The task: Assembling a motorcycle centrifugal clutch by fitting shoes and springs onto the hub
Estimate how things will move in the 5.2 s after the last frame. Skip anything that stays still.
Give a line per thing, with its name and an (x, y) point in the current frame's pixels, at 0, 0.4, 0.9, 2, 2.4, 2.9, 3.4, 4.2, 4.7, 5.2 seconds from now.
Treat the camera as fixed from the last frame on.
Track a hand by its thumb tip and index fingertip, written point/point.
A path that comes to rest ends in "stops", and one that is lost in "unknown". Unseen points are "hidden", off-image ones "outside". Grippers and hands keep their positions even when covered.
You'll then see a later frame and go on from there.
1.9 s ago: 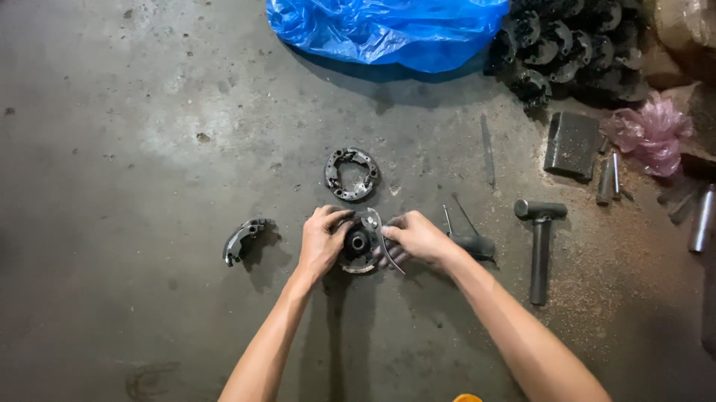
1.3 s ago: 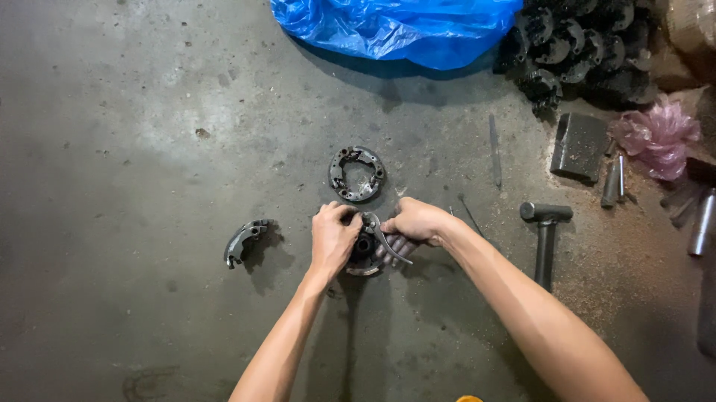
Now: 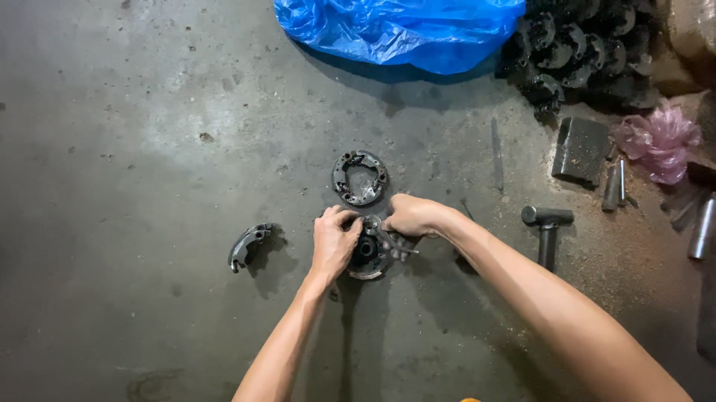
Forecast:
round clutch hub with shoes: (366, 248) (365, 248) (364, 243) (356, 237) stops
metal snap-ring pliers: (387, 237) (386, 236) (389, 231) (404, 184) (374, 203) (341, 229) (347, 235) (358, 225) (382, 228) (368, 213)
left hand: (361, 222)/(360, 220) (359, 224)/(361, 220) (365, 235)/(347, 211) (305, 214)/(305, 209) (304, 203)/(303, 197) (320, 215)/(317, 207) (335, 229)/(334, 227) (345, 244)/(349, 243) (364, 270)/(370, 264) (340, 228)/(342, 227)
right hand: (388, 228)/(396, 230) (383, 232)/(392, 236) (385, 220)/(389, 233) (392, 195)/(385, 191) (364, 214)/(362, 227) (348, 234)/(344, 247) (351, 245)/(351, 266) (352, 245)/(353, 254) (354, 247)/(358, 243) (341, 239)/(347, 233)

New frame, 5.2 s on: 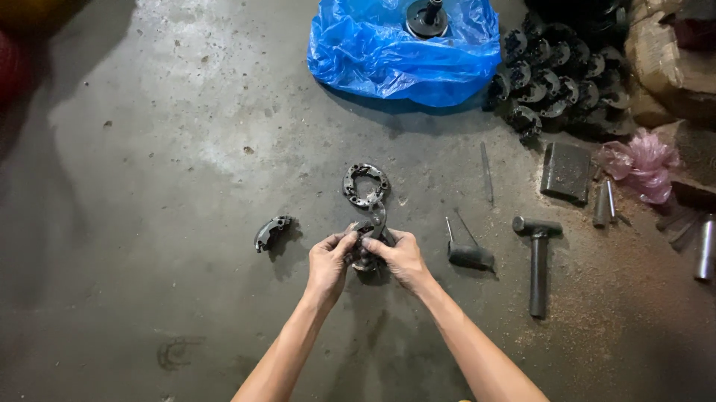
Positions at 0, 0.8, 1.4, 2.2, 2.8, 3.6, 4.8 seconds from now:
round clutch hub with shoes: (365, 246) (365, 246) (365, 246) (369, 246) (370, 250) (372, 251) (378, 254)
metal snap-ring pliers: (378, 223) (374, 236) (362, 242) (396, 259) (415, 221) (404, 234) (403, 251)
left hand: (355, 235)/(357, 237) (350, 235)/(347, 233) (349, 234)/(350, 231) (353, 227)/(354, 225) (354, 237)/(351, 239) (370, 237)/(369, 230) (377, 244)/(380, 233)
right hand: (354, 242)/(360, 241) (374, 239)/(379, 261) (361, 247)/(365, 275) (379, 262)/(389, 270) (409, 225)/(409, 239) (401, 236)/(404, 252) (403, 239)/(410, 242)

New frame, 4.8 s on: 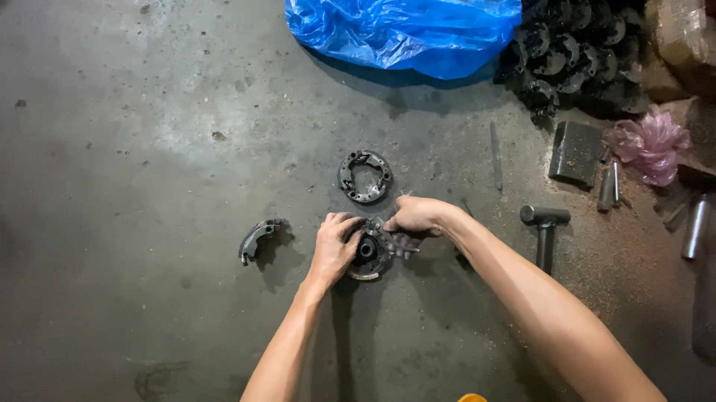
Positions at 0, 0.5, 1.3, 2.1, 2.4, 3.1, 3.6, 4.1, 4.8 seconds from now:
round clutch hub with shoes: (366, 249) (365, 248) (362, 248) (361, 246) (365, 246) (399, 210) (430, 222) stops
metal snap-ring pliers: (388, 236) (390, 234) (383, 192) (368, 220) (392, 202) (448, 160) stops
ring of spring-linked clutch shoes: (365, 176) (365, 176) (365, 176) (365, 176) (365, 176) (408, 168) (345, 254) (376, 272) (367, 264)
left hand: (362, 234)/(365, 222) (360, 230)/(363, 219) (367, 268)/(342, 224) (368, 269)/(340, 223) (363, 268)/(338, 224) (377, 223)/(371, 189) (327, 250)/(322, 231) (339, 268)/(353, 254) (342, 265)/(343, 250)
right hand: (390, 226)/(395, 225) (383, 226)/(392, 225) (381, 194)/(380, 199) (373, 230)/(382, 235) (403, 189)/(421, 142) (387, 195)/(404, 134) (357, 248)/(358, 213) (382, 252)/(376, 239) (362, 240)/(360, 221)

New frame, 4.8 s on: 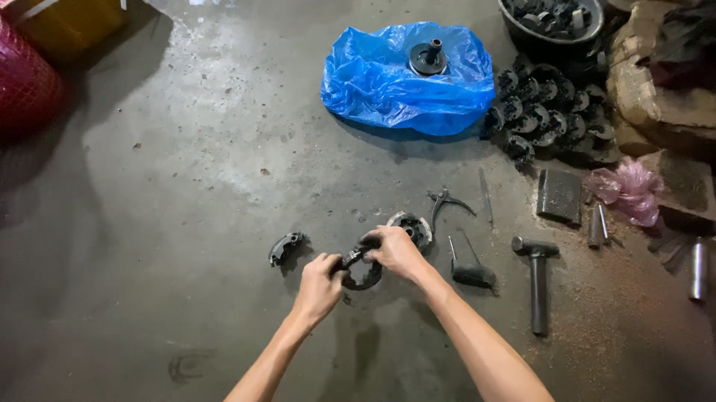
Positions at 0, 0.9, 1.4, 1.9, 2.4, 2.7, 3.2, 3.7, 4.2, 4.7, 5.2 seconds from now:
ring of spring-linked clutch shoes: (360, 268) (364, 286) (350, 258) (358, 286) (363, 278) (350, 268) (349, 268) (354, 271) (353, 264) (354, 263) (345, 262)
thin pick tool with dark handle: (473, 252) (473, 252) (473, 252) (473, 252) (473, 252) (455, 237) (498, 229) (381, 292) (381, 288) stops
left hand: (343, 274)/(345, 261) (344, 286)/(343, 275) (339, 269)/(333, 265) (350, 282)/(352, 282) (357, 276)/(361, 278) (344, 270)/(340, 272) (337, 278)/(332, 276) (353, 285)/(343, 277) (354, 277)/(343, 271) (350, 271)/(346, 270) (330, 261)/(337, 270)
right hand: (363, 259)/(363, 245) (376, 259)/(377, 258) (367, 271)/(370, 258) (368, 285)/(368, 276) (375, 282)/(369, 270) (446, 236)/(448, 234) (501, 239)/(504, 229) (380, 299)/(376, 296) (386, 294)/(381, 294) (384, 291)/(379, 292) (373, 293)/(373, 292)

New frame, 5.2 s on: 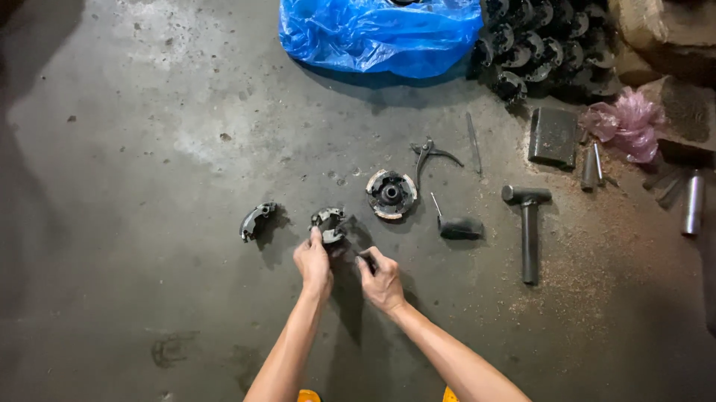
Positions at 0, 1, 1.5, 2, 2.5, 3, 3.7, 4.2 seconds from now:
ring of spring-linked clutch shoes: (330, 229) (344, 231) (337, 234) (342, 237) (333, 230) (334, 237) (333, 246) (331, 243)
thin pick tool with dark handle: (364, 257) (371, 251) (364, 248) (376, 266) (364, 251) (355, 252) (351, 228) (352, 223)
left hand: (314, 230)/(323, 238) (335, 232)/(334, 230) (315, 228)/(328, 235) (328, 238)/(331, 236) (322, 228)/(323, 230) (319, 236)/(321, 239) (310, 224)/(304, 208) (316, 256)/(308, 256)
right hand: (361, 260)/(361, 260) (377, 258)/(373, 259) (362, 250)/(359, 250) (371, 269)/(371, 271) (365, 257)/(363, 259) (350, 255)/(350, 256) (341, 248)/(348, 242) (338, 241)/(342, 239)

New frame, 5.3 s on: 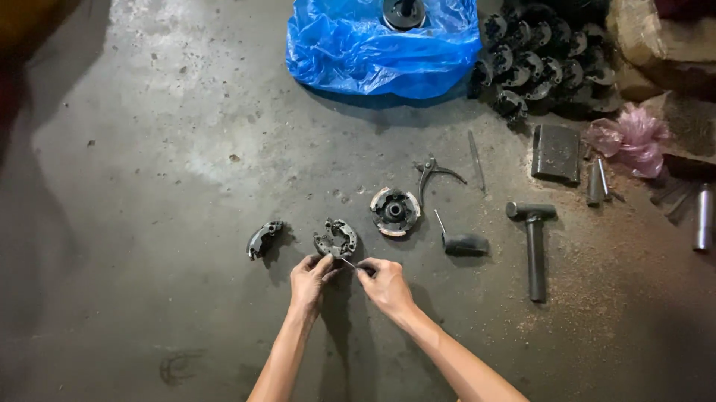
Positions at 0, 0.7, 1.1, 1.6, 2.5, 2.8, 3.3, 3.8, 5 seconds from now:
ring of spring-linked clutch shoes: (336, 240) (338, 244) (341, 240) (338, 244) (335, 240) (335, 240) (328, 233) (336, 245) (340, 255)
thin pick tool with dark handle: (358, 268) (358, 263) (362, 268) (370, 258) (368, 252) (388, 255) (377, 248) (374, 284) (361, 277)
curved clutch shoe: hidden hidden (320, 244) (318, 249) (313, 257) (284, 258) stops
left hand: (333, 255)/(327, 255) (331, 251)/(326, 253) (317, 251)/(319, 249) (324, 252)/(324, 241) (318, 270)/(320, 255) (335, 235)/(347, 220) (331, 237)/(319, 233) (327, 246)/(326, 247) (336, 258)/(323, 260)
right hand: (361, 272)/(356, 268) (361, 269)/(356, 270) (358, 267)/(355, 269) (351, 255)/(348, 254) (361, 258)/(370, 253) (394, 256)/(394, 265) (373, 250)/(370, 247) (351, 248)/(351, 252) (363, 282)/(356, 274)

